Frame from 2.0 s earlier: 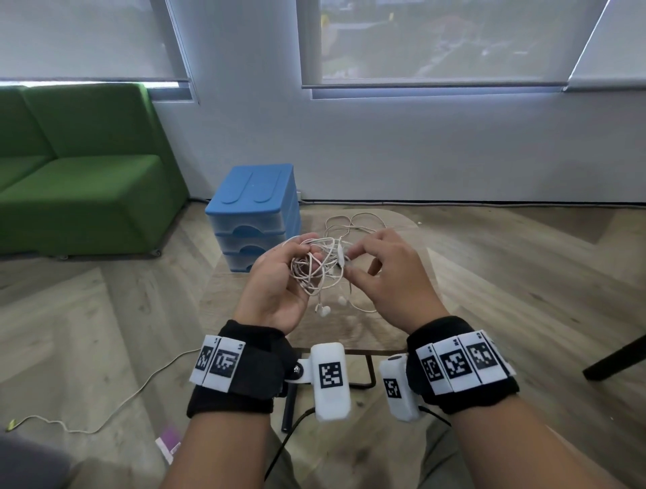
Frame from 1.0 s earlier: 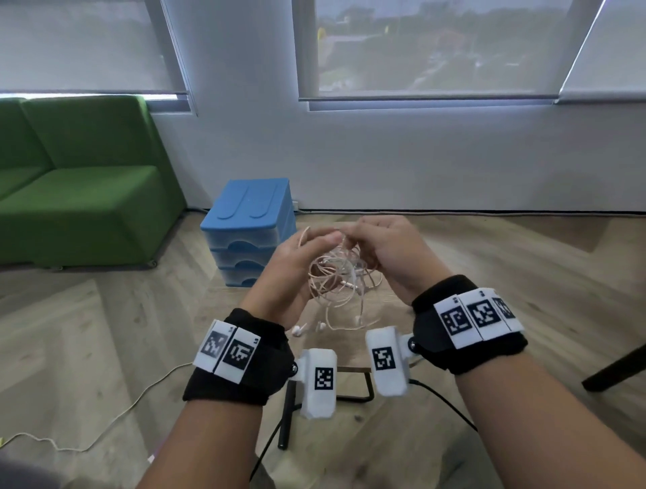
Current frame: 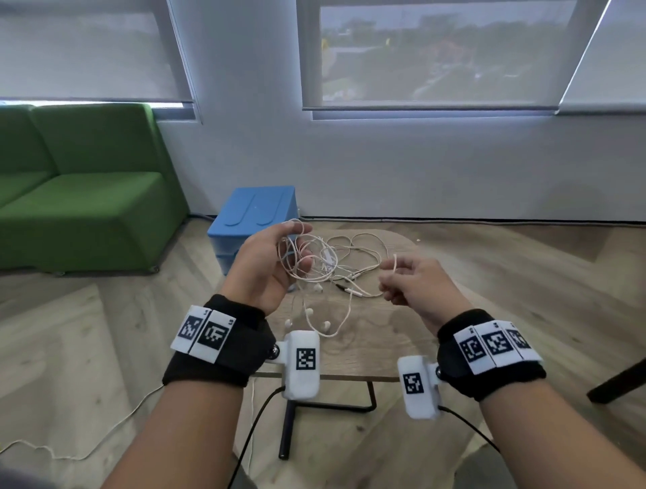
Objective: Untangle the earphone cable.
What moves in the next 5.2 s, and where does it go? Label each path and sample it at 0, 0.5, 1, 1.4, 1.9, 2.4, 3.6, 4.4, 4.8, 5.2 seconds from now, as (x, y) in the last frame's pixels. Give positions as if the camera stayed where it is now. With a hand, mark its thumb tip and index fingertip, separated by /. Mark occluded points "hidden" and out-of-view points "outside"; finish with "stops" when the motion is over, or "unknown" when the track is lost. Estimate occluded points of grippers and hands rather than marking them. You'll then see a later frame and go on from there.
white wired earphones: (315, 260) (320, 258) (326, 266) (324, 279) (329, 293) (327, 291) (326, 306) (314, 267) (329, 242) (327, 247)
left hand: (296, 225)/(311, 230) (305, 229)/(317, 232) (304, 225)/(326, 238) (312, 275)/(317, 250) (328, 288)/(324, 265) (323, 293)/(318, 261) (325, 288)/(333, 277) (319, 247)/(316, 245) (339, 223)/(339, 224) (334, 229)/(337, 230)
right hand: (383, 277)/(383, 271) (350, 277)/(344, 272) (340, 278)/(342, 278) (350, 279)/(347, 282) (359, 289)/(355, 298) (352, 299)/(355, 314) (335, 281)/(340, 288) (432, 212)/(437, 222) (388, 210)/(380, 222) (381, 230)/(375, 234)

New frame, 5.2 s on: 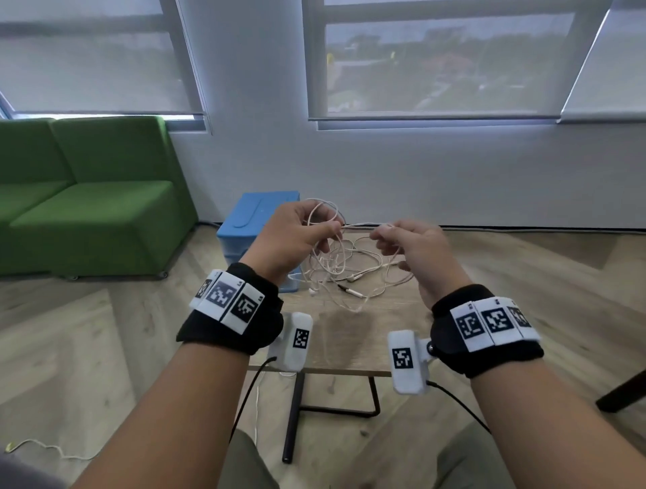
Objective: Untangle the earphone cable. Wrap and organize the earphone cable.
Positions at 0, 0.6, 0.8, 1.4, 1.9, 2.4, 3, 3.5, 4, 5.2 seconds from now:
white wired earphones: (329, 245) (328, 235) (322, 237) (306, 197) (312, 200) (322, 197) (328, 217) (331, 210) (349, 153) (340, 262)
left hand: (335, 228)/(338, 229) (331, 226)/(331, 227) (319, 224)/(322, 224) (305, 164)/(306, 168) (307, 168)/(311, 169) (305, 186)/(314, 167) (308, 208)/(322, 199) (313, 192)/(328, 184) (326, 127)/(330, 114) (347, 245)/(347, 257)
right hand: (380, 229)/(374, 233) (378, 202)/(375, 205) (423, 195)/(419, 195) (359, 251)/(351, 246) (337, 242)/(338, 251) (336, 233)/(345, 240) (353, 234)/(362, 205) (357, 206)/(358, 217) (441, 151)/(434, 160) (364, 119)/(346, 120)

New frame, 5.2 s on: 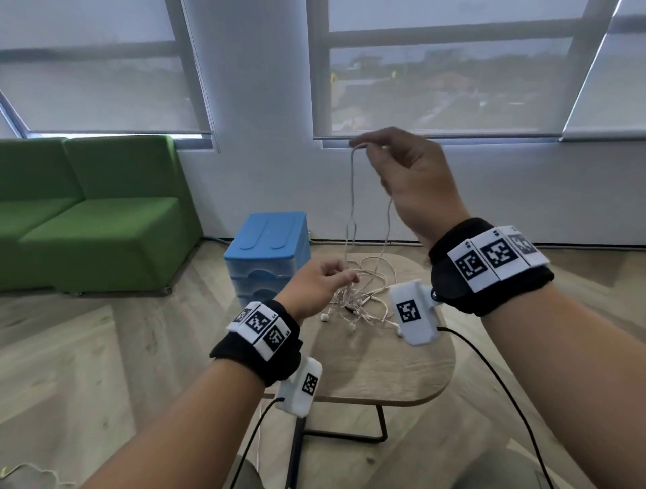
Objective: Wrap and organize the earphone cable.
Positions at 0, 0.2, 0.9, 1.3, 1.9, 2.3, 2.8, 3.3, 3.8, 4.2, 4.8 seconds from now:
white wired earphones: (348, 287) (352, 301) (369, 320) (354, 299) (352, 307) (346, 307) (335, 300) (336, 304) (330, 313) (337, 301) (334, 309)
left hand: (354, 269)/(354, 281) (340, 271)/(341, 291) (386, 309)/(386, 302) (361, 275)/(359, 280) (352, 300)/(348, 300) (344, 272)/(340, 284) (343, 277)/(333, 287) (342, 285)/(334, 291) (340, 270)/(328, 267) (333, 288)/(322, 297) (340, 278)/(342, 289)
right hand: (373, 148)/(355, 148) (400, 145)/(385, 148) (411, 139)/(391, 134) (366, 270)/(358, 262) (401, 207)/(398, 216) (388, 226)/(399, 235) (394, 199)/(392, 211) (425, 199)/(418, 205) (341, 283)/(332, 270) (399, 208)/(395, 210) (338, 284)/(337, 278)

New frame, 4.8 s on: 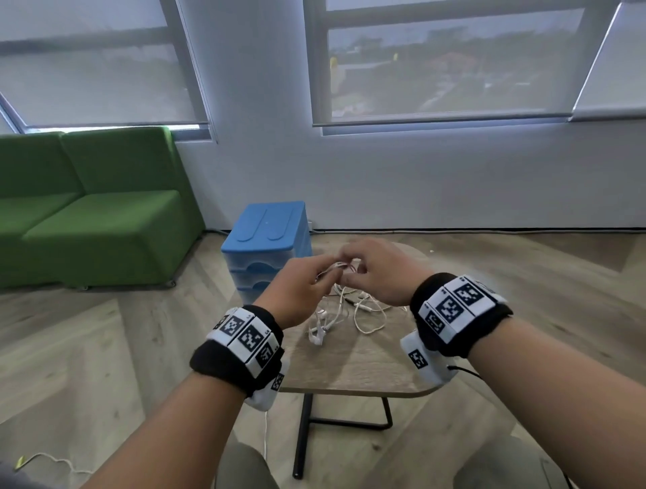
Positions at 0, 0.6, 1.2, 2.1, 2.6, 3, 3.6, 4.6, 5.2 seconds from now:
white wired earphones: (335, 300) (335, 292) (321, 295) (319, 275) (352, 272) (354, 269) (355, 274) (335, 294) (338, 296)
left hand: (340, 269)/(343, 280) (329, 299)/(324, 288) (309, 244)/(316, 241) (310, 213)/(334, 210) (300, 206)/(325, 200) (297, 198)/(316, 192) (335, 222)/(351, 200) (306, 251)/(319, 275) (308, 187)/(325, 219)
right hand: (338, 275)/(338, 268) (403, 200)/(397, 207) (378, 250)/(376, 256) (329, 299)/(322, 294) (398, 263)/(396, 275) (412, 261)/(408, 272) (355, 228)/(355, 242) (421, 181)/(417, 192) (398, 210)/(393, 220)

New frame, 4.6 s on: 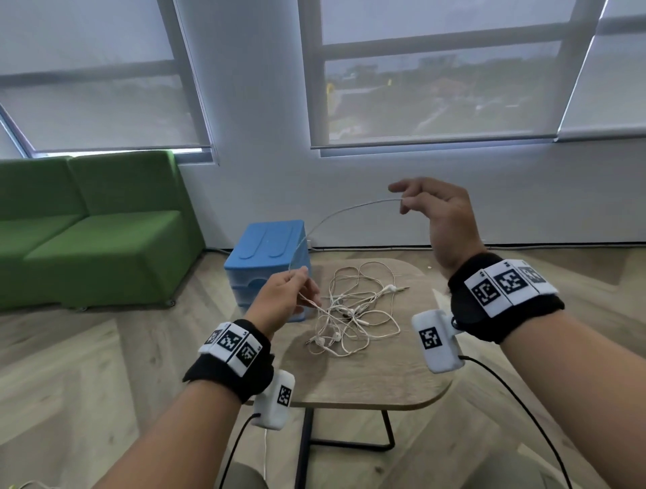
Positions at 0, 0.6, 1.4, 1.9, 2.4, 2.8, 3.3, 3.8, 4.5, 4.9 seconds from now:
white wired earphones: (333, 308) (336, 310) (342, 297) (346, 304) (336, 306) (332, 318) (340, 339) (347, 345) (345, 330) (337, 325)
left hand: (305, 267)/(318, 290) (306, 207)/(322, 237) (333, 266)/(333, 249) (299, 260)/(310, 283) (308, 263)/(331, 292) (317, 293)/(336, 303) (339, 327)/(346, 322) (342, 333)/(348, 323) (320, 307)/(323, 308) (321, 301)/(319, 294)
right hand: (410, 201)/(407, 211) (391, 227)/(387, 237) (352, 237)/(361, 263) (431, 254)/(411, 270) (402, 303)/(394, 271) (341, 308)/(337, 300) (342, 339)/(339, 321) (351, 330)/(358, 319) (362, 304)/(367, 313) (335, 305)/(342, 311)

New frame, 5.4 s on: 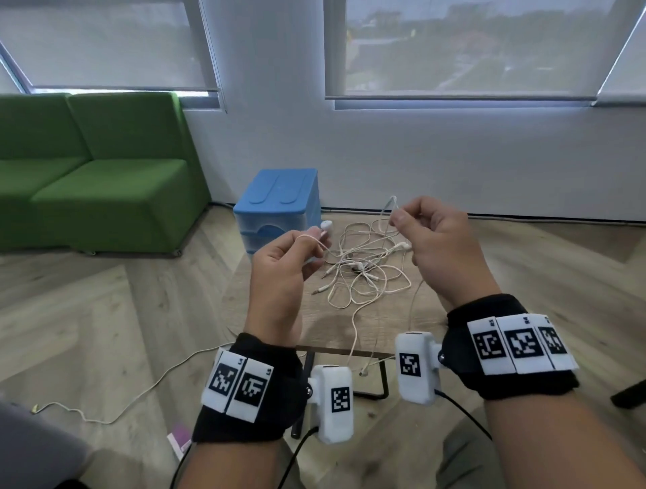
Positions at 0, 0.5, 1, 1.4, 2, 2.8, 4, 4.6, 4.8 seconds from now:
white wired earphones: (361, 264) (350, 241) (346, 200) (350, 180) (357, 185) (378, 219) (398, 235) (382, 162) (377, 184)
left hand: (315, 230)/(324, 249) (344, 209)/(349, 194) (331, 183)/(324, 190) (321, 163)/(326, 167) (331, 181)/(343, 178) (328, 215)/(343, 219) (354, 162)/(350, 142) (349, 141)/(363, 166) (355, 152)/(367, 175)
right hand: (393, 210)/(392, 228) (340, 192)/(342, 210) (359, 185)/(374, 194) (378, 154)/(392, 170) (373, 153)/(384, 176) (403, 102)/(413, 143) (395, 82)/(407, 114) (405, 161)/(416, 174) (380, 187)/(366, 164)

